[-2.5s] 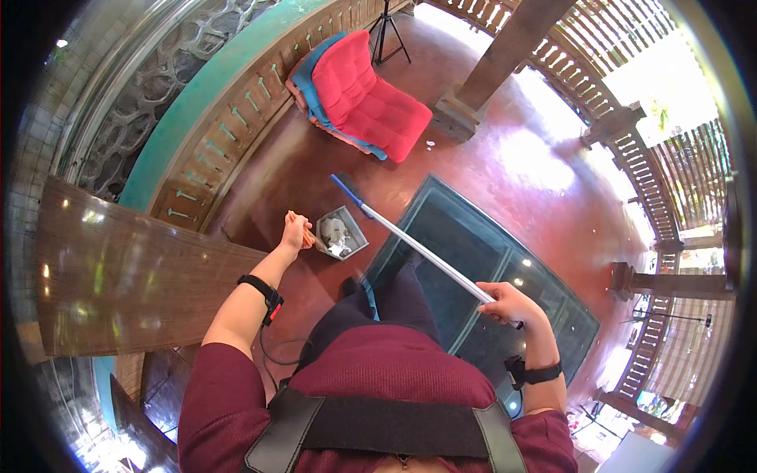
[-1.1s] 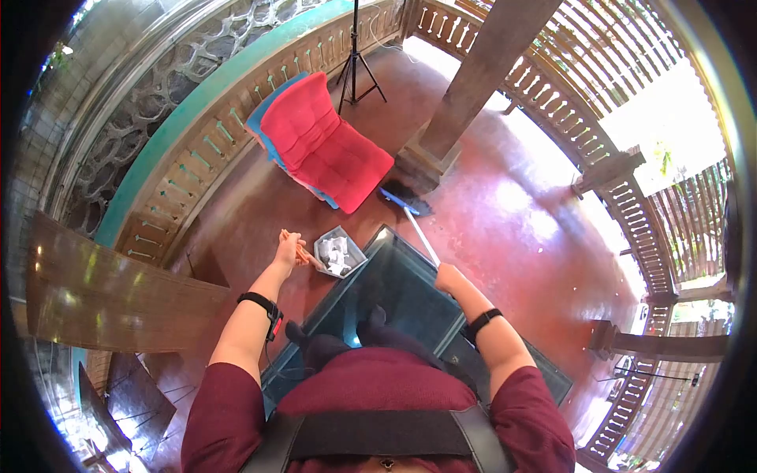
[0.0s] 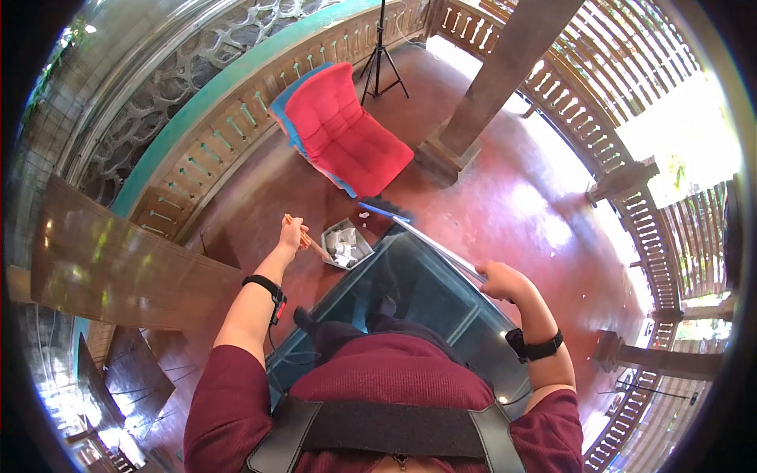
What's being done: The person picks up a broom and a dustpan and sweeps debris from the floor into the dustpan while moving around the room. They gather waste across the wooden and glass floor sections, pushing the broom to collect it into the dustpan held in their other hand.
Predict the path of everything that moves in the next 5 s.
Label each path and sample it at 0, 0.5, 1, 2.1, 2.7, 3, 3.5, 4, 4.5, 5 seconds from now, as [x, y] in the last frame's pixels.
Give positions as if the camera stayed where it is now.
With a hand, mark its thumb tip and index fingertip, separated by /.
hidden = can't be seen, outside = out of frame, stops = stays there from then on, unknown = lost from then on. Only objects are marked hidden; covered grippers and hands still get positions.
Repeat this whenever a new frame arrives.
blue broom with silver handle: [426, 240] [395, 246] [408, 246] [364, 257] [327, 296] [367, 297] [494, 342] [553, 354] [571, 318] [611, 300]
gray long-handled dustpan: [341, 246] [332, 250] [329, 251] [298, 259] [278, 266] [288, 256] [407, 242] [505, 261] [552, 247] [577, 232]
left hand: [299, 218]/[298, 222] [290, 227]/[289, 225] [293, 229]/[291, 226] [258, 240]/[259, 238] [254, 241]/[256, 242] [269, 235]/[268, 231] [382, 216]/[381, 209] [492, 225]/[489, 218] [547, 207]/[545, 203] [570, 207]/[568, 206]
right hand: [488, 287]/[479, 278] [449, 284]/[444, 283] [483, 287]/[473, 276] [406, 311]/[413, 306] [391, 371]/[393, 349] [416, 390]/[426, 365] [499, 416]/[507, 401] [534, 405]/[540, 396] [563, 352]/[564, 353] [620, 342]/[615, 342]

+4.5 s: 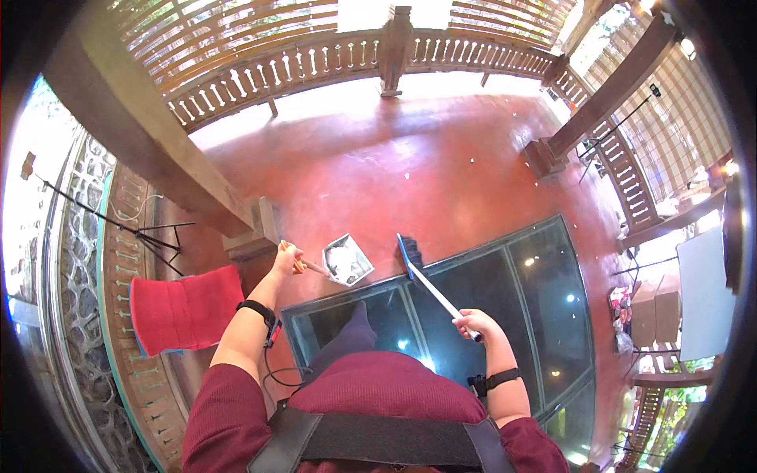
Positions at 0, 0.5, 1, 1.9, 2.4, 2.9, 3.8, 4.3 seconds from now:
blue broom with silver handle: [431, 287] [460, 210] [510, 140] [455, 171] [434, 174] [410, 217] [403, 222] [403, 195]
gray long-handled dustpan: [342, 263] [355, 208] [403, 173] [400, 178] [364, 212] [358, 223] [355, 235] [335, 257]
left hand: [296, 249]/[293, 246] [321, 205]/[320, 204] [365, 172]/[361, 171] [361, 180]/[360, 180] [328, 217]/[328, 217] [328, 216]/[329, 217] [322, 229]/[321, 229] [283, 283]/[288, 284]
right hand: [454, 323]/[458, 320] [512, 241]/[512, 233] [523, 164]/[525, 163] [499, 196]/[488, 188] [469, 203]/[468, 200] [467, 236]/[459, 233] [452, 240]/[445, 236] [443, 223]/[443, 223]

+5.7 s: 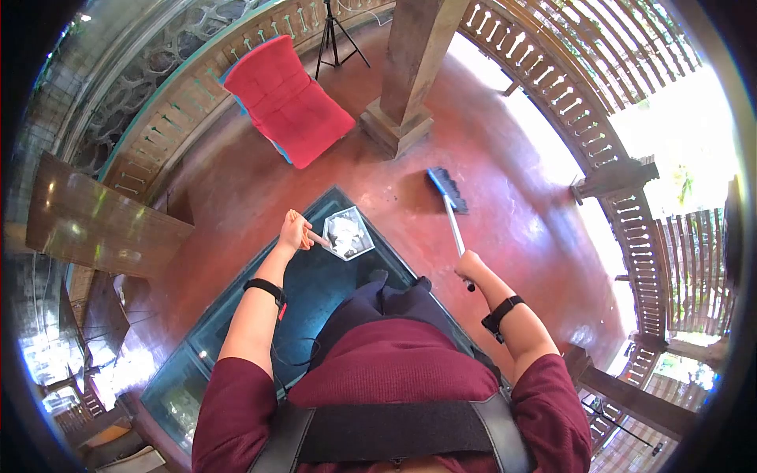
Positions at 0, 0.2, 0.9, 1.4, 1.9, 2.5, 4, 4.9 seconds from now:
blue broom with silver handle: [452, 219] [424, 241] [481, 245] [558, 265] [598, 250] [578, 179] [574, 139] [533, 126]
gray long-handled dustpan: [343, 235] [342, 237] [364, 242] [455, 222] [520, 187] [537, 146] [544, 135] [505, 145]
left hand: [303, 218]/[303, 219] [300, 219]/[301, 219] [321, 221]/[324, 224] [411, 187]/[412, 193] [490, 146]/[491, 153] [519, 119]/[516, 120] [523, 129]/[519, 127] [473, 146]/[470, 143]
right hand: [459, 271]/[463, 271] [453, 292]/[457, 291] [529, 297]/[523, 289] [571, 308]/[570, 297] [609, 288]/[606, 283] [590, 212]/[587, 210] [599, 167]/[591, 161] [553, 162]/[550, 161]

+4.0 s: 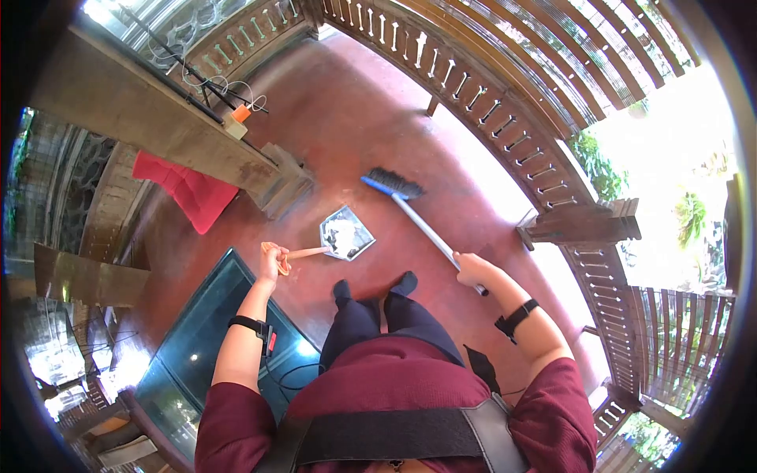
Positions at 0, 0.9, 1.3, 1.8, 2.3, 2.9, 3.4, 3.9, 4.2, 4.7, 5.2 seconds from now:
blue broom with silver handle: [421, 223] [345, 215] [320, 281] [337, 270] [330, 337] [482, 432] [495, 427] [492, 467] outside [494, 465] outside
gray long-handled dustpan: [341, 236] [271, 264] [261, 276] [263, 275] [294, 279] [426, 326] [493, 372] [511, 387] [525, 401] [547, 423] [555, 416]
left hand: [279, 250]/[277, 246] [221, 279]/[221, 275] [214, 280]/[215, 276] [225, 269]/[226, 266] [257, 259]/[256, 258] [393, 294]/[396, 290] [487, 341]/[490, 337] [529, 357]/[528, 355] [549, 374]/[549, 371] [566, 403]/[567, 398] [577, 391]/[578, 389]
right hand: [464, 272]/[457, 257] [367, 270]/[371, 264] [378, 335]/[378, 318] [363, 333]/[368, 316] [365, 407]/[370, 384] [461, 467]/[465, 465] [476, 461]/[478, 456] outside outside outside outside

